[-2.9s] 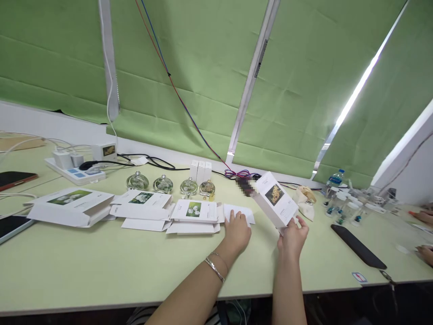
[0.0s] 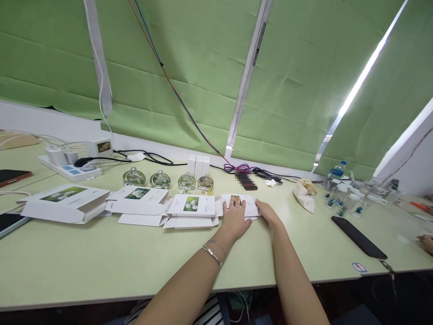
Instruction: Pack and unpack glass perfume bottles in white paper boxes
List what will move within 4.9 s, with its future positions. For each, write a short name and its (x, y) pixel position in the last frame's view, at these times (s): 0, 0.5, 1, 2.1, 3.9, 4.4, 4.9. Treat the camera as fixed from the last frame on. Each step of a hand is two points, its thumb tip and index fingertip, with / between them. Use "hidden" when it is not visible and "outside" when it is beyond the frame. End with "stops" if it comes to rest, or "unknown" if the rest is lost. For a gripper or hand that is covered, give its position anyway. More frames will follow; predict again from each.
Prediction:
left hand: (251, 219)/(245, 201) (251, 219)/(245, 202) (251, 220)/(245, 205) (248, 216)/(247, 210) (239, 214)/(240, 202) (224, 228)/(227, 203) (206, 220)/(213, 198)
right hand: (255, 199)/(251, 206) (254, 211)/(260, 213) (259, 209)/(254, 205) (261, 210)/(255, 205) (241, 207)/(237, 201) (237, 207)/(236, 200) (238, 204)/(236, 197)

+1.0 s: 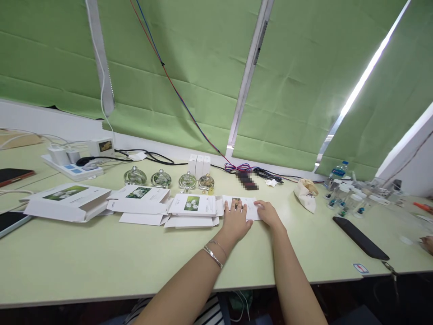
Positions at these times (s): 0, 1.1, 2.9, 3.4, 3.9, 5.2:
small white perfume box: (192, 164) (192, 164) (192, 164) (192, 164) (192, 164) (187, 153)
left hand: (252, 220)/(246, 205) (249, 215)/(248, 209) (240, 213)/(240, 202) (224, 228)/(227, 202) (207, 220)/(213, 197) (197, 158)/(189, 130)
right hand: (260, 209)/(254, 205) (262, 210)/(256, 205) (242, 207)/(238, 200) (238, 206)/(237, 199) (239, 204)/(237, 197) (241, 199)/(234, 194)

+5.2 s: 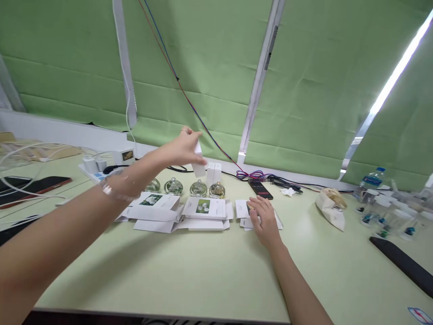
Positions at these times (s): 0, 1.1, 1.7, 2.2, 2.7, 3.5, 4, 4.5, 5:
small white perfume box: (198, 161) (216, 261) (214, 267) (214, 266) (214, 267) (214, 262) (214, 265) (209, 290) (211, 282)
left hand: (207, 165)/(200, 137) (210, 260)/(203, 243) (207, 267)/(197, 254) (207, 267)/(198, 253) (208, 267)/(197, 251) (210, 268)/(203, 231) (209, 272)/(205, 238) (197, 299)/(199, 273) (185, 283)/(191, 267)
right hand: (253, 209)/(246, 204) (227, 272)/(240, 257) (226, 279)/(240, 257) (225, 280)/(240, 257) (225, 279)/(239, 255) (224, 275)/(238, 241) (222, 280)/(236, 242) (220, 311)/(224, 273) (220, 296)/(241, 277)

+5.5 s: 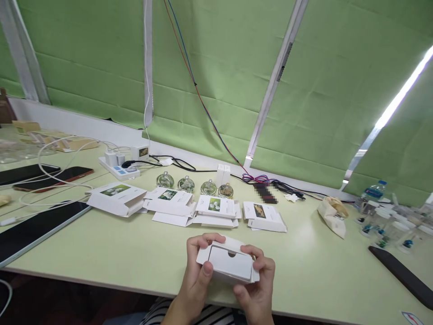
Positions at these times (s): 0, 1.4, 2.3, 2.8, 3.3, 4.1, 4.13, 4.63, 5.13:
pink glass perfume bottle: hidden (232, 257) (232, 255) (232, 255) (232, 255) (232, 253) (232, 254) (231, 256) (236, 243)
gold perfume cap: hidden (232, 251) (232, 249) (232, 250) (232, 249) (232, 248) (232, 249) (231, 252) (236, 224)
left hand: (206, 259)/(205, 250) (218, 262)/(218, 265) (208, 261)/(214, 265) (209, 258)/(212, 249) (214, 255)/(210, 241) (233, 240)/(238, 237) (236, 242)/(241, 241) (227, 247)/(232, 261) (229, 230)/(242, 231)
right hand: (243, 282)/(254, 270) (245, 273)/(244, 263) (240, 273)/(245, 257) (242, 277)/(249, 262) (246, 286)/(254, 254) (248, 267)/(251, 245) stops

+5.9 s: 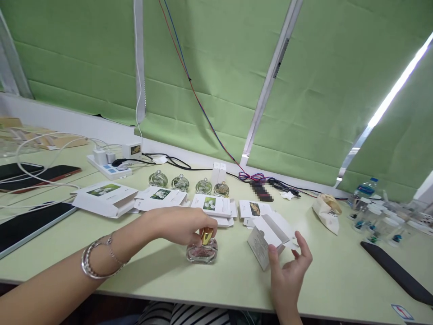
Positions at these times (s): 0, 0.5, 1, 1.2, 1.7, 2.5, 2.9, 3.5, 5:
gold perfume cap: (206, 236) (209, 234) (182, 199) (178, 235) hidden hidden hidden (180, 241) (143, 234)
left hand: (195, 240)/(211, 242) (214, 236)/(218, 236) (190, 197)/(192, 198) (187, 237)/(188, 232) (205, 246)/(211, 226) (211, 233)/(214, 241) (212, 231)/(214, 240) (165, 157)/(177, 170) (148, 238)/(152, 234)
right hand: (275, 245)/(300, 234) (201, 259)/(202, 233) (199, 257)/(202, 249) (199, 257)/(202, 249) (201, 257)/(202, 243) (207, 256)/(203, 236) (207, 257)/(203, 236) (209, 258)/(206, 246) (204, 256)/(202, 247)

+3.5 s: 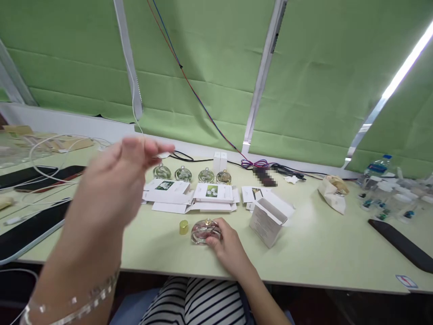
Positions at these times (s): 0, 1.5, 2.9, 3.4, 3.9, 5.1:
pink glass perfume bottle: (206, 233) (203, 237) (203, 236) (203, 235) (165, 223) (79, 224)
gold perfume cap: (183, 227) (150, 222) (122, 217) hidden hidden (126, 216)
left hand: (149, 145)/(167, 158) (155, 225)/(158, 222) (131, 220)/(132, 206) (146, 220)/(147, 211) (159, 229)/(162, 216) (72, 224)/(76, 215)
right hand: (211, 240)/(208, 230) (206, 239)/(205, 231) (208, 240)/(205, 230) (210, 242)/(210, 225) (206, 251)/(196, 242) (205, 252)/(196, 250)

